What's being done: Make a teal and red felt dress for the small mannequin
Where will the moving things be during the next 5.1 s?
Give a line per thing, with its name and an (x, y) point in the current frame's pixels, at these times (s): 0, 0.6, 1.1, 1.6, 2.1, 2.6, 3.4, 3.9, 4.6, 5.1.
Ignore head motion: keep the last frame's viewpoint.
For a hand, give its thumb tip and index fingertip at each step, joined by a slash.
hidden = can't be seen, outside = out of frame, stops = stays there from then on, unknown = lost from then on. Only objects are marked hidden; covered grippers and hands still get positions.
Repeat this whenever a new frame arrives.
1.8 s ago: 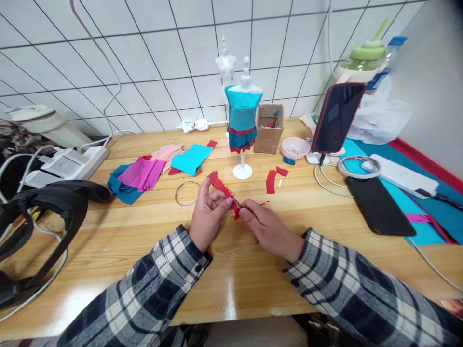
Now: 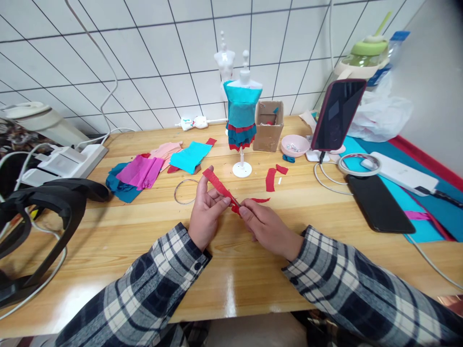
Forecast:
wide red felt strip: (218, 185) (222, 185) (221, 186) (223, 185) (218, 185) (227, 188) (233, 195) (231, 194) (230, 194) (205, 185)
black thread snips: (238, 203) (241, 203) (241, 203) (241, 203) (250, 194) (257, 200) (257, 199) (258, 200) (258, 201) (274, 184)
thin red felt offcut: (262, 200) (263, 201) (263, 200) (263, 200) (242, 208) hidden hidden hidden hidden (257, 199)
left hand: (232, 199)/(211, 168) (238, 202)/(215, 169) (239, 203)/(215, 169) (240, 203)/(216, 169) (233, 197)/(211, 168) (238, 202)/(219, 172) (242, 210)/(229, 178) (241, 208)/(223, 173) (241, 208)/(222, 172) (200, 180)/(197, 163)
right hand: (240, 208)/(245, 220) (240, 209)/(238, 213) (240, 208)/(240, 215) (240, 207)/(239, 214) (248, 197)/(246, 202) (241, 208)/(239, 204) (242, 207)/(239, 202) (241, 207)/(238, 201) (243, 208)/(243, 207) (267, 186)/(262, 177)

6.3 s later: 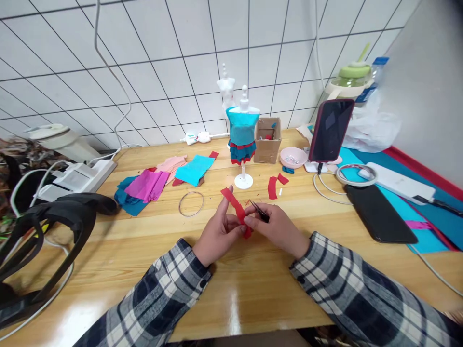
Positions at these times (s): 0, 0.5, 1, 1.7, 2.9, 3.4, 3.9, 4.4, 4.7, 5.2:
wide red felt strip: (237, 207) (232, 203) (241, 214) (241, 209) (239, 207) (236, 206) (250, 212) (221, 197) (227, 209) (234, 245)
black thread snips: (260, 212) (259, 213) (263, 214) (258, 217) (243, 212) (259, 210) (272, 199) (265, 197) (263, 190) (284, 169)
left hand: (251, 226)/(229, 191) (244, 218)/(222, 184) (232, 207)/(225, 196) (242, 216)/(241, 201) (237, 209)/(217, 187) (239, 215)/(221, 184) (251, 229)/(248, 208) (202, 217)/(202, 220) (215, 229)/(215, 235) (228, 248)/(233, 248)
right hand: (244, 219)/(243, 218) (245, 219)/(247, 221) (246, 217)/(248, 218) (245, 221)/(240, 199) (244, 217)/(240, 220) (244, 213)/(241, 207) (251, 208)/(253, 205) (265, 208)/(258, 198) (260, 202)/(256, 192) (239, 198)/(229, 177)

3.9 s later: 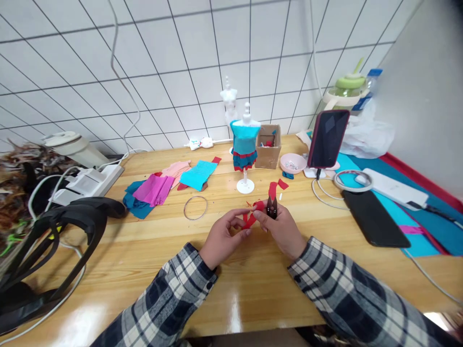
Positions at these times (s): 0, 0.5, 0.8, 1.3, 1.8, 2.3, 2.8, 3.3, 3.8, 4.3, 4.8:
wide red felt strip: (252, 216) (225, 203) (231, 214) (238, 247) (225, 212) (209, 201) (228, 188) (266, 156) (268, 175) (257, 163) (259, 164)
black thread snips: (272, 206) (265, 202) (263, 196) (281, 182) stops
small mannequin in teal and red dress: (245, 147) (245, 147) (245, 147) (245, 147) (245, 147) (245, 147) (245, 147) (245, 147) (243, 161) (246, 169) (247, 174)
left hand: (253, 232)/(250, 213) (207, 222)/(207, 224) (220, 233)/(219, 238) (232, 250)/(236, 251) (210, 227)/(214, 223) (221, 202)/(222, 200) (231, 183)/(232, 172) (237, 141)/(222, 109) (254, 140)/(241, 119) (257, 160)/(244, 131) (247, 168)/(239, 137)
right hand: (253, 213)/(254, 210) (265, 212)/(259, 203) (261, 206)/(257, 197) (241, 204)/(232, 185) (222, 215)/(213, 210) (211, 216)/(203, 198) (232, 194)/(225, 177) (259, 157)/(258, 159) (256, 178)/(252, 179) (250, 165)/(257, 162) (254, 164)/(261, 162)

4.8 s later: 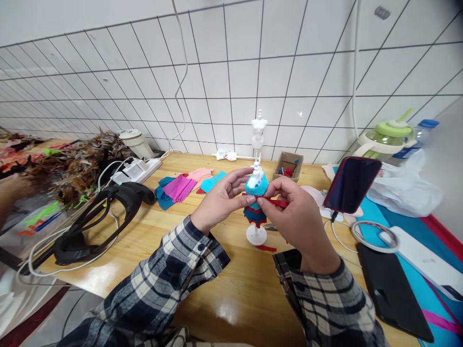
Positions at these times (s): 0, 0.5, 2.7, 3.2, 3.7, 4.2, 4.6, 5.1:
wide red felt strip: (266, 200) (266, 201) (249, 237) (258, 202) (251, 211) (229, 223) (238, 220) (233, 218)
small mannequin in teal and red dress: (256, 202) (252, 204) (248, 237) (250, 206) (237, 211) (220, 216) (220, 221) (218, 225)
left hand: (255, 201)/(255, 172) (250, 200)/(251, 174) (257, 222)/(273, 220) (235, 203)/(236, 179) (235, 217)/(234, 184) (216, 217)/(226, 186) (215, 222)/(228, 189) (207, 225)/(226, 199)
right hand: (262, 199)/(268, 199) (264, 199)/(266, 194) (256, 237)/(247, 223) (251, 206)/(248, 188) (239, 213)/(242, 193) (236, 230)/(237, 228) (247, 223)/(248, 226) (242, 215)/(243, 217)

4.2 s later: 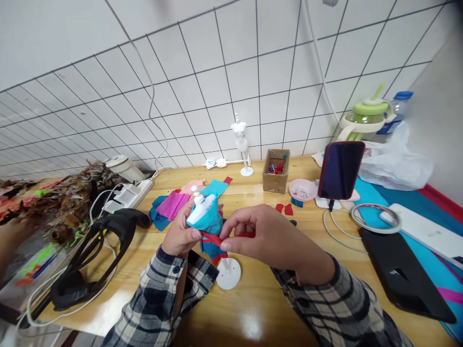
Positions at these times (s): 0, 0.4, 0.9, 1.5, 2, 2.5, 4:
wide red felt strip: (216, 239) (225, 234) (219, 233) (218, 238) (226, 217) (230, 220) (211, 227)
small mannequin in teal and red dress: (211, 231) (213, 236) (211, 241) (213, 243) (221, 220) (224, 219) (201, 219)
left hand: (199, 236)/(211, 200) (201, 241)/(214, 202) (192, 246)/(212, 213) (187, 241)/(216, 213) (210, 214)/(211, 201) (231, 225)/(224, 203) (199, 238)/(193, 199)
right hand: (221, 246)/(224, 244) (232, 237)/(235, 239) (227, 229)/(229, 230) (227, 230)/(223, 221) (229, 216)/(233, 217) (229, 219)/(234, 222) (227, 219)/(223, 220)

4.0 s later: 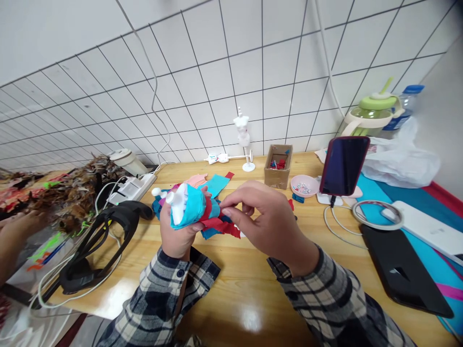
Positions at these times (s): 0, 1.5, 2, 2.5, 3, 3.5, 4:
wide red felt strip: (211, 218) hidden hidden (202, 227) (196, 232) stops
small mannequin in teal and red dress: (201, 209) hidden hidden (206, 222) (202, 223) (197, 224) (196, 225)
right hand: (227, 209)/(223, 210) (296, 218)/(296, 214) (269, 232)/(270, 229) (265, 219)/(267, 221) (201, 224)/(197, 226) stops

